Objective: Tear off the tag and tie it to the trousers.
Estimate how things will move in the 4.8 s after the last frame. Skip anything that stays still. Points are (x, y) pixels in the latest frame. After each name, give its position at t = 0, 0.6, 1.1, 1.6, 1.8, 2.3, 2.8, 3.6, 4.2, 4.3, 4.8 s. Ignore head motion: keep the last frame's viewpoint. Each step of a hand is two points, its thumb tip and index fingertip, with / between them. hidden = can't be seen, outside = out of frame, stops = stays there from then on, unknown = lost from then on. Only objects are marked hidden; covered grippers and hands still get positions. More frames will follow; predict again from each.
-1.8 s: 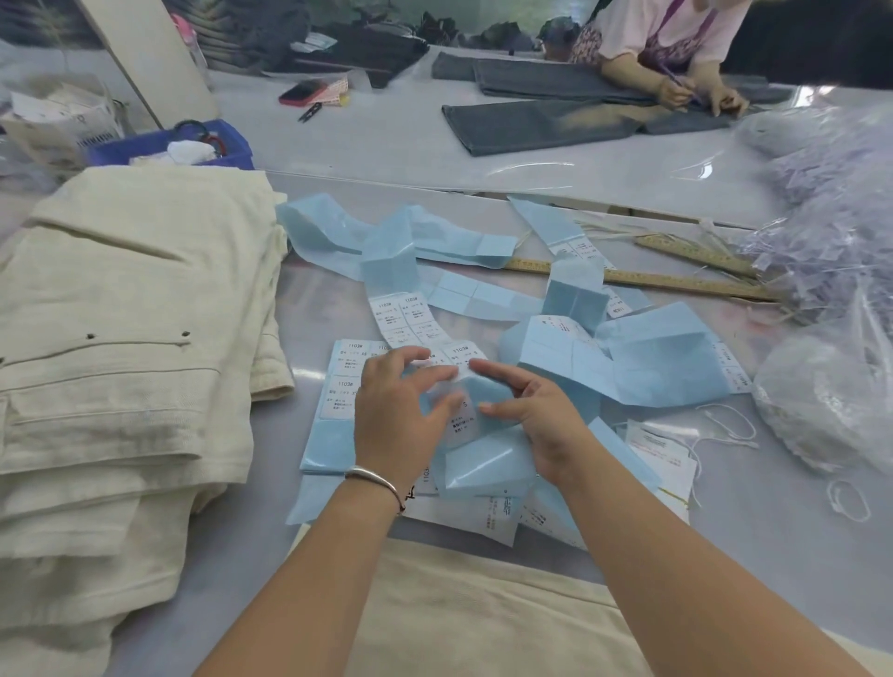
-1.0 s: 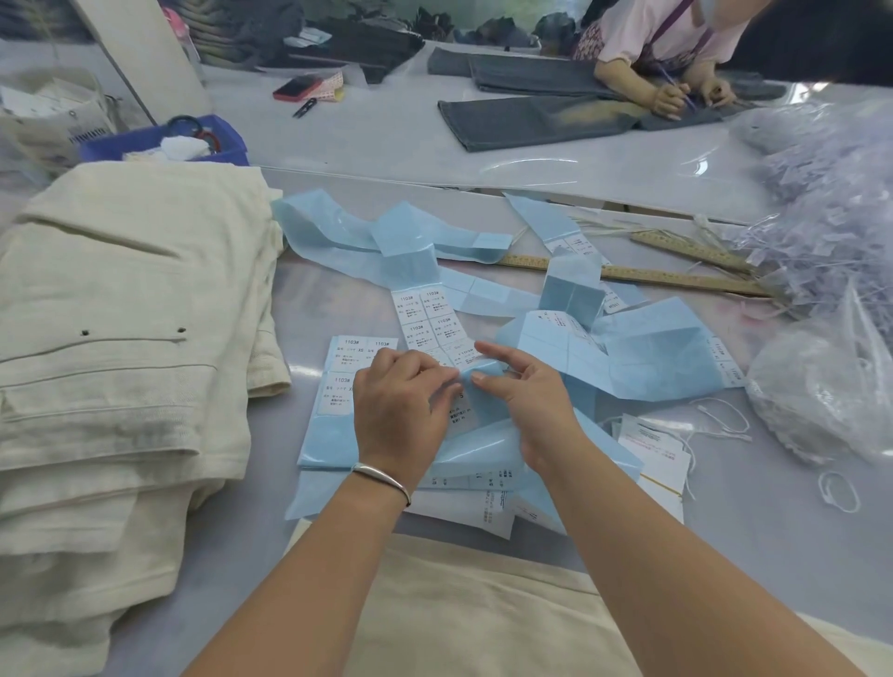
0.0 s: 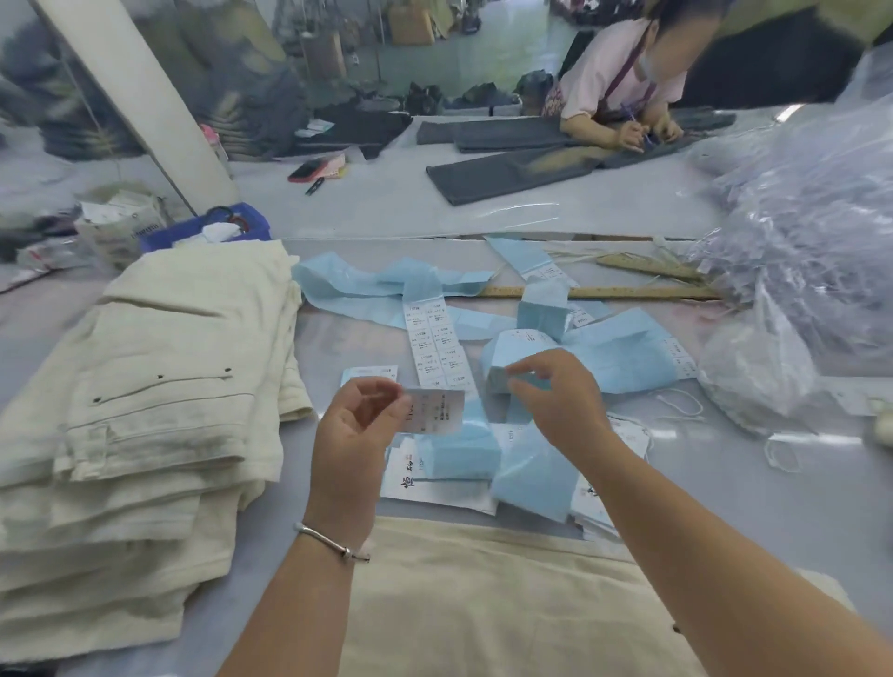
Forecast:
small white printed sticker label: (431, 412) (783, 522) (790, 573) (825, 626) outside (660, 675) outside (569, 648) (575, 654) (577, 659) (570, 651)
white hang tag with black calligraphy: (614, 457) (614, 457) (614, 457) (614, 457) (614, 457) (614, 457) (614, 457) (614, 457) (607, 467) (607, 467) (597, 501)
white string tag fastener: (784, 454) (784, 454) (787, 458) (877, 583) outside outside (875, 567) (784, 572) stops
left hand: (406, 400)/(401, 388) (763, 475)/(772, 459) (751, 489)/(765, 492) (792, 588)/(813, 559) (761, 627)/(795, 598) (597, 623)/(632, 589) (565, 594)/(598, 599) (538, 575)/(565, 569) (541, 574)/(569, 571) (543, 578)/(570, 577) (538, 575)/(560, 564)
right hand: (515, 378)/(505, 372) (847, 503)/(845, 495) (804, 464)/(787, 465) (861, 563)/(879, 550) outside outside (781, 515)/(790, 525) (602, 521)/(614, 506) (603, 514)/(617, 506) (618, 512)/(601, 495) (627, 503)/(568, 481)

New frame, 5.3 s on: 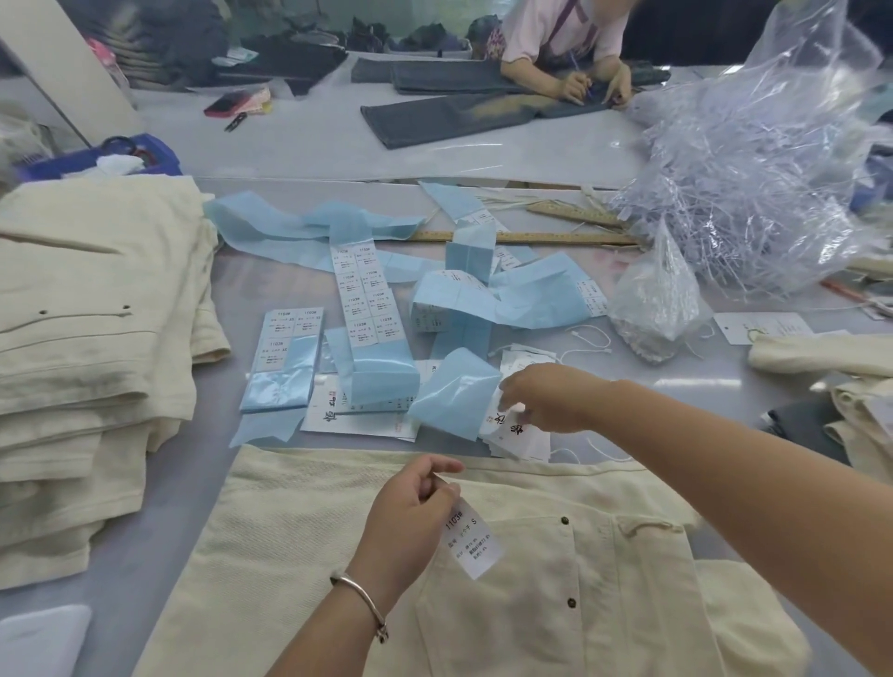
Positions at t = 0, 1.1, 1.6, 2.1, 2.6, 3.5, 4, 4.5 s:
small white printed sticker label: (470, 539) (478, 631) outside outside outside outside (545, 599) (562, 614)
white hang tag with black calligraphy: (519, 423) hidden (562, 580) (589, 561) (572, 574) (589, 577) (546, 590) (556, 598)
left hand: (449, 481)/(466, 467) (584, 504)/(503, 509) (567, 597)/(525, 640) (527, 617)/(517, 657) outside (611, 646)/(617, 656) (582, 655)/(605, 494) (595, 648)/(639, 508)
right hand: (516, 417)/(496, 408) (638, 427)/(651, 457) (586, 521)/(610, 569) (597, 637)/(613, 531) outside/(710, 516) (642, 640)/(692, 544) outside/(574, 542) outside/(587, 542)

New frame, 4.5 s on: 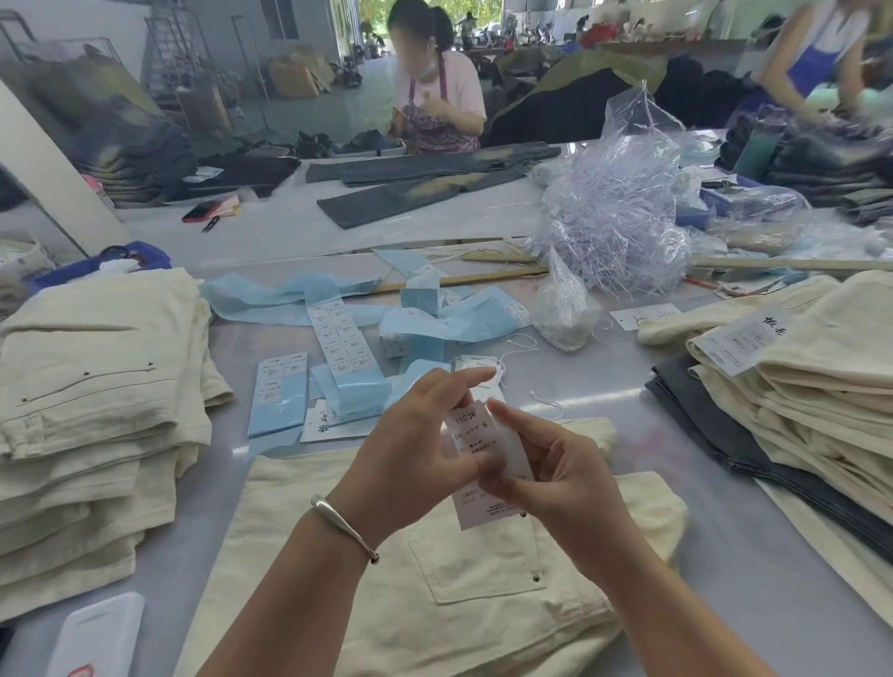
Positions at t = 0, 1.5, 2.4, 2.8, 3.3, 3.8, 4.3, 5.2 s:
small white printed sticker label: (476, 437) (496, 456) (456, 460) (454, 509) (423, 579) (400, 617) (500, 574) (643, 512)
white hang tag with black calligraphy: (490, 468) (495, 454) (455, 459) (452, 507) (426, 574) (411, 600) (445, 592) (621, 510)
white string tag fastener: (547, 406) (547, 406) (535, 386) (486, 408) (418, 487) (398, 516) (441, 521) (682, 417)
left hand: (497, 452)/(499, 364) (500, 426)/(502, 427) (446, 440)/(436, 415) (446, 430)/(441, 438) (417, 491)/(428, 494) (377, 493)/(408, 529) (432, 498)/(437, 508) (551, 486)/(555, 494)
right hand: (479, 480)/(488, 404) (490, 401)/(470, 428) (538, 389)/(541, 398) (483, 411)/(485, 399) (434, 480)/(424, 477) (412, 505)/(412, 499) (451, 509)/(448, 483) (651, 382)/(648, 392)

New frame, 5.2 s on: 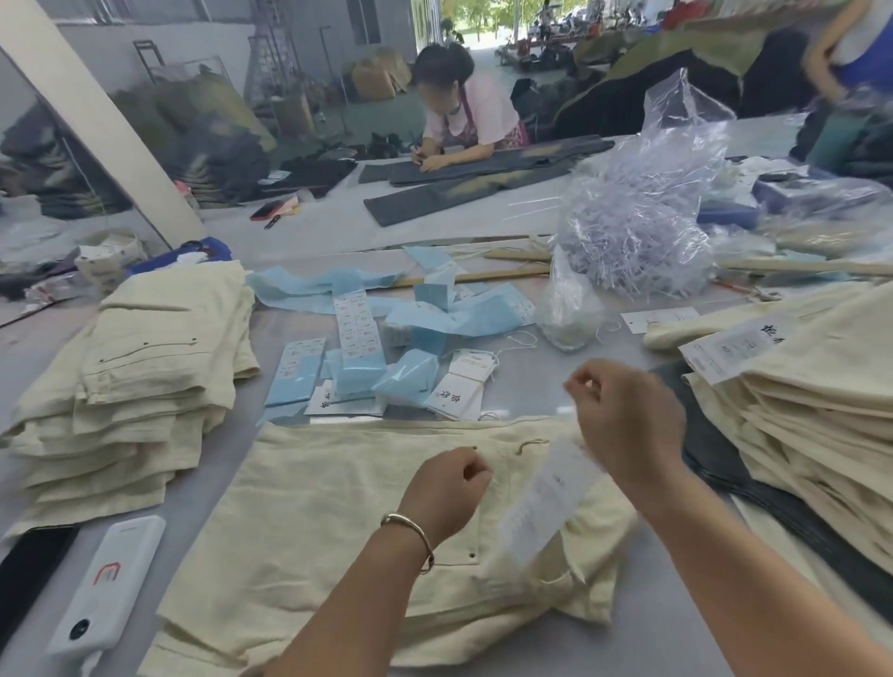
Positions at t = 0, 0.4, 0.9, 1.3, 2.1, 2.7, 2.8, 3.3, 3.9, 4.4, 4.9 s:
white hang tag with black calligraphy: (548, 500) (792, 391) (635, 441) (635, 441) (635, 441) (635, 441) (635, 441) (596, 458) (626, 468) (628, 472) (611, 472)
white string tag fastener: (582, 412) (676, 378) (551, 442) (532, 432) (522, 449) (523, 443) (524, 444) (557, 445) (550, 457) (551, 456) (561, 452)
left hand: (486, 470)/(490, 478) (568, 506)/(537, 482) (534, 441)/(530, 442) (517, 433)/(521, 446) (517, 459)/(516, 447) (523, 445)/(513, 445) (522, 447)/(513, 445) (538, 423)/(542, 433) (530, 458)/(535, 460) (531, 459)/(535, 459) (537, 453)/(541, 452)
right hand: (575, 379)/(572, 388) (564, 386)/(568, 392) (552, 442)/(551, 450) (533, 430)/(533, 437) (525, 447)/(517, 453) (536, 443)/(531, 461) (534, 452)/(531, 463) (596, 458)/(592, 414) (568, 479)/(568, 477) (573, 487)/(582, 491) (577, 453)/(572, 446)

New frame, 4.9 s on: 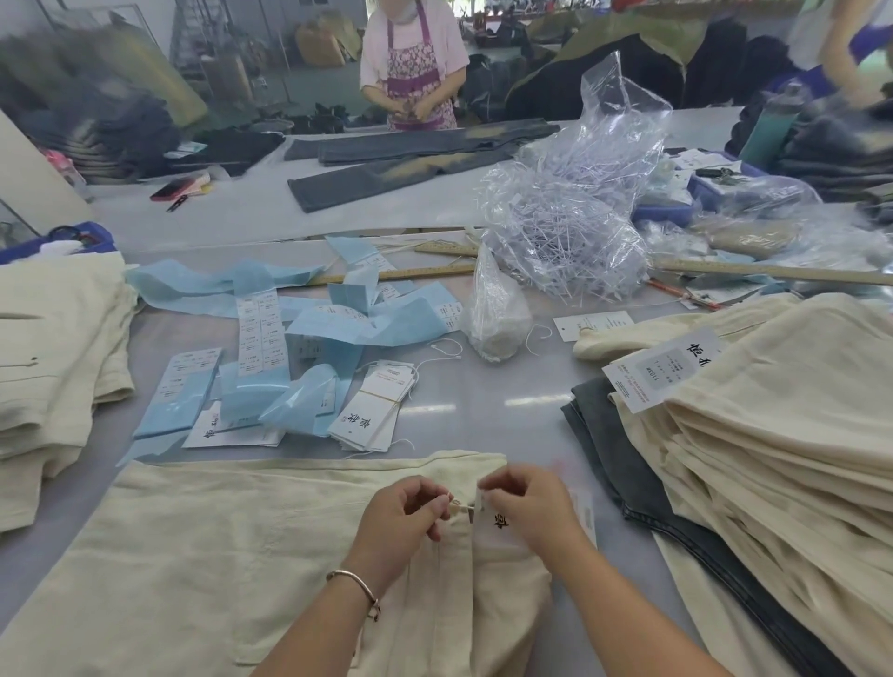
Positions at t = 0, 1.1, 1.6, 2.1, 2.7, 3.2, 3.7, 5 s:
white hang tag with black calligraphy: (523, 522) (483, 511) (481, 511) (469, 508) (467, 477) (492, 522) hidden hidden
white string tag fastener: (463, 507) (456, 478) (456, 485) (449, 505) hidden hidden hidden hidden
beige trousers: (279, 572) (279, 572) (279, 572) (279, 572) (256, 604) (238, 604) (688, 505) outside
left hand: (443, 499)/(446, 499) (451, 479)/(450, 488) (452, 487)/(451, 491) (442, 504)/(425, 498) (111, 630)/(19, 617) (88, 564)/(108, 552) (409, 273)/(430, 287) (540, 429)/(550, 441)
right hand: (489, 498)/(481, 492) (461, 486)/(456, 475) (460, 484)/(458, 462) (470, 493)/(454, 473) (318, 548)/(382, 472) (327, 558)/(363, 536) outside (786, 353)/(736, 350)

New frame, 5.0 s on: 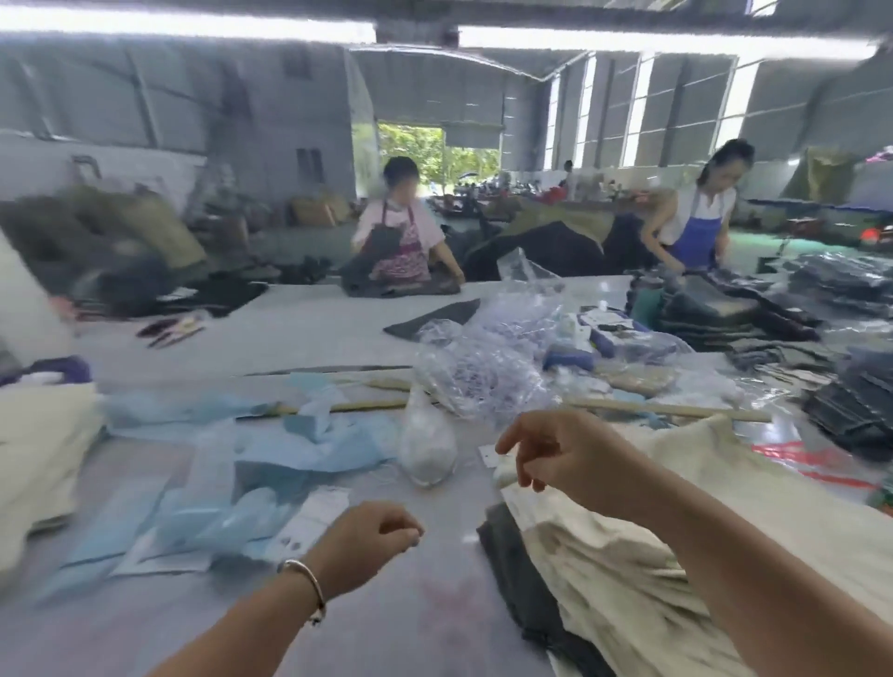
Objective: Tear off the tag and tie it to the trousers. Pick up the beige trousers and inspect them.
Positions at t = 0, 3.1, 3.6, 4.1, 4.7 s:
beige trousers: (35, 447) hidden hidden (233, 464) (260, 520)

